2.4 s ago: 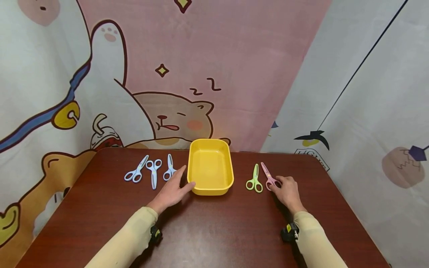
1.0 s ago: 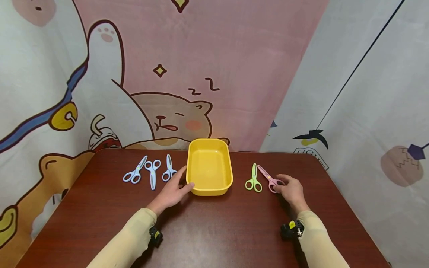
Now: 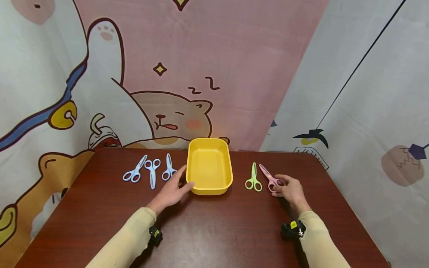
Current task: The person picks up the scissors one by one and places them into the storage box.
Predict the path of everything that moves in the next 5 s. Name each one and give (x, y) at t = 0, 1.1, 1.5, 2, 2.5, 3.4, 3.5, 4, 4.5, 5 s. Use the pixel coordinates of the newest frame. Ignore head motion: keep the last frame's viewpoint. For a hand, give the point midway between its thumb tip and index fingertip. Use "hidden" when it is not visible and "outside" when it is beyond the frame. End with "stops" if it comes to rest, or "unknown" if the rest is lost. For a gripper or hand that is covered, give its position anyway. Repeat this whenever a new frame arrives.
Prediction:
pink scissors: (270, 177) (270, 174) (270, 173) (267, 171) (266, 171) (259, 168) (258, 168) (255, 167) (252, 166) (248, 164)
right hand: (279, 183) (278, 180) (277, 179) (275, 177) (273, 177) (267, 175) (266, 174) (262, 174) (259, 172) (256, 170)

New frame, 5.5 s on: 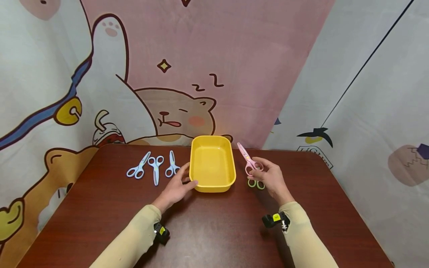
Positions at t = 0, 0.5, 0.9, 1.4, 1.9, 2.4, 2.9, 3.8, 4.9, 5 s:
pink scissors: (249, 159) (246, 156) (244, 154) (241, 152) (238, 151) (235, 152) (232, 150) (226, 147) (219, 144) (219, 144)
right hand: (256, 165) (254, 162) (252, 160) (248, 158) (245, 156) (242, 157) (239, 155) (232, 152) (225, 148) (225, 149)

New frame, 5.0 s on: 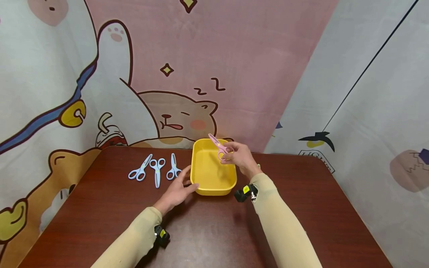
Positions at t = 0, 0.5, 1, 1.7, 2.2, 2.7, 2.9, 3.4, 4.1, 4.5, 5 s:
pink scissors: (221, 147) (218, 150) (215, 153) (212, 155) (211, 157) (211, 160) stops
right hand: (226, 152) (224, 153) (221, 156) (218, 158) (217, 160) stops

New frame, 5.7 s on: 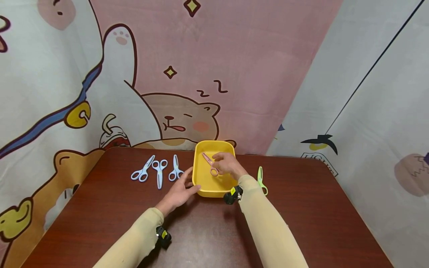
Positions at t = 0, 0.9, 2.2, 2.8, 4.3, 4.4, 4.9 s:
right hand: (217, 162) (219, 162) (227, 162) (236, 165) (258, 169) (259, 170) (263, 173)

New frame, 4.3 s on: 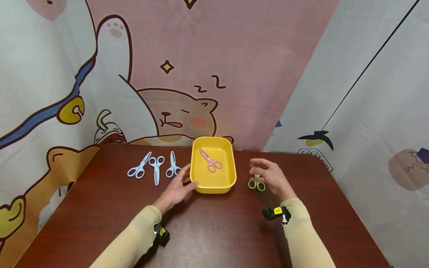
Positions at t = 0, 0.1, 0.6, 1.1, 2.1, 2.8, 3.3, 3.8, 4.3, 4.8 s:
right hand: (256, 165) (257, 166) (260, 169) (263, 173) (263, 178) (260, 180) (259, 181) stops

